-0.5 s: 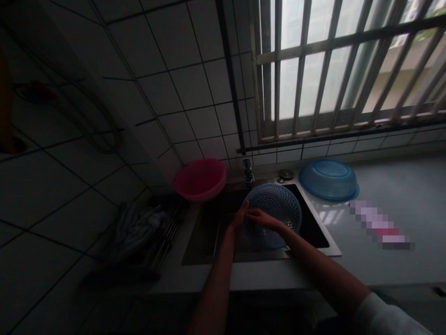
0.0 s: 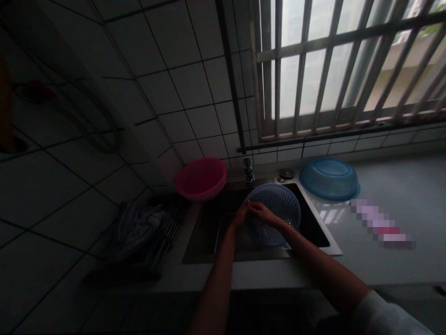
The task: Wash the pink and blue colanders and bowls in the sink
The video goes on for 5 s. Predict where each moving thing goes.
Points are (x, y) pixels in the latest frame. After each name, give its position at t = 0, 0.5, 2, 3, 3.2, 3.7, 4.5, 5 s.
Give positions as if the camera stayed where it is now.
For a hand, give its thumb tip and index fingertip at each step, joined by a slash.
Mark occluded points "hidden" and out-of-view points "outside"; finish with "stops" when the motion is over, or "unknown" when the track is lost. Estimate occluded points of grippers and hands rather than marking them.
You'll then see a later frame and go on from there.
dark green scouring pad: (250, 215) (253, 211) (258, 202) (257, 204) (250, 216) (256, 209) (250, 221) (248, 225)
right hand: (249, 206)/(249, 210) (252, 203)/(252, 207) (257, 197)/(256, 202) (255, 200)/(254, 204) (250, 206)/(248, 210) (253, 203)/(253, 206) (247, 215)/(247, 218) (246, 219)/(247, 222)

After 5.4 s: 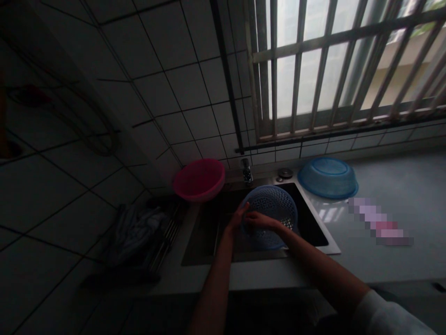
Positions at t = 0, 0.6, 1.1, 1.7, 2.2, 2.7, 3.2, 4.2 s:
dark green scouring pad: (247, 224) (253, 210) (256, 205) (248, 218) (247, 223) (251, 213) (258, 203) (255, 211)
right hand: (245, 217)/(245, 220) (252, 204)/(251, 208) (255, 199)/(254, 204) (247, 210)/(248, 215) (246, 214)/(247, 218) (249, 205)/(249, 210) (255, 198)/(254, 202) (252, 202)/(252, 206)

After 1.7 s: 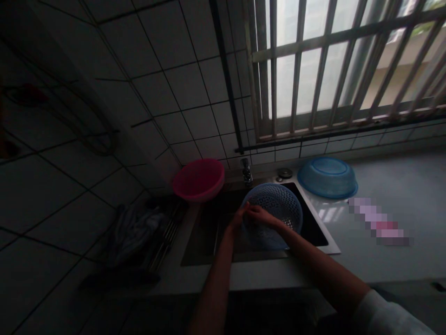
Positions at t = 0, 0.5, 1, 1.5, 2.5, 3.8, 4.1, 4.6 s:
dark green scouring pad: (248, 218) (247, 222) (251, 212) (258, 203) (255, 211) (258, 203) (253, 212) (258, 201)
right hand: (247, 209)/(248, 215) (246, 214)/(247, 218) (249, 205)/(249, 209) (255, 198)/(254, 202) (252, 202)/(252, 206) (255, 199)/(254, 203) (253, 203)/(252, 207) (255, 199)/(255, 203)

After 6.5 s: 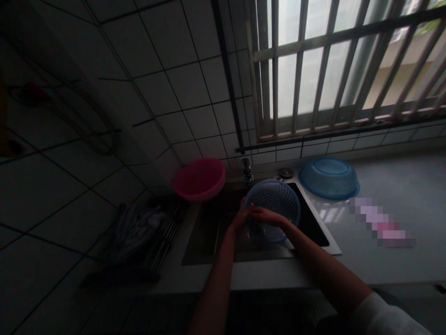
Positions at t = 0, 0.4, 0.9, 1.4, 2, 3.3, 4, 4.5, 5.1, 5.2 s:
dark green scouring pad: (252, 221) (253, 211) (249, 218) (249, 222) (250, 214) (250, 215) (253, 211) (249, 221) (251, 219) (257, 207)
left hand: (252, 204)/(253, 201) (246, 200)/(258, 204) (244, 199)/(258, 205) (245, 198)/(257, 204) (247, 198)/(257, 202) (246, 199)/(256, 204) (246, 199)/(257, 204) (247, 199)/(255, 201) (251, 203)/(256, 205) (253, 205)/(256, 201)
right hand: (249, 213)/(249, 217) (252, 204)/(253, 208) (248, 209)/(249, 213) (248, 211)/(249, 214) (249, 209)/(250, 212) (249, 207)/(251, 212) (251, 205)/(251, 209) (248, 212)/(249, 215) (247, 212)/(246, 215) (255, 199)/(253, 203)

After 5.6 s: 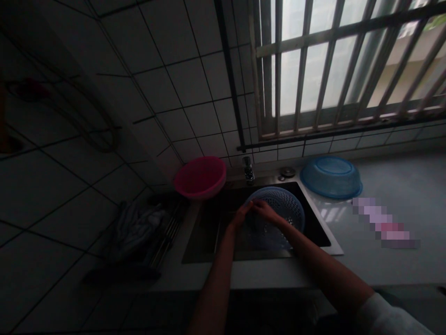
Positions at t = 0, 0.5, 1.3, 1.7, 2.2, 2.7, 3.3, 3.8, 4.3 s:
dark green scouring pad: (253, 211) (257, 205) (257, 206) (254, 209) (260, 199) (258, 206) (250, 217) (249, 222) (251, 217)
right hand: (250, 206)/(251, 209) (256, 199)/(255, 203) (256, 198)/(256, 202) (253, 200)/(253, 204) (259, 193)/(258, 197) (258, 199)/(255, 201) (249, 210)/(248, 212) stops

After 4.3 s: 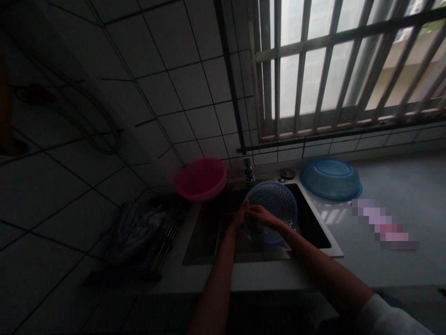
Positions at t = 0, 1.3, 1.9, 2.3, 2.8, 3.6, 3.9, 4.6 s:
blue perforated colander: hidden (275, 219) (277, 217) (276, 216) (273, 218) (275, 216) (275, 217) (270, 211)
dark green scouring pad: (251, 219) (253, 213) (257, 205) (257, 204) (255, 212) (257, 205) (256, 205) (251, 223)
right hand: (248, 210)/(249, 214) (252, 208)/(252, 211) (255, 199)/(255, 203) (256, 198)/(255, 201) (253, 206)/(252, 208) (256, 200)/(255, 203) (255, 200)/(253, 203) (248, 213)/(247, 215)

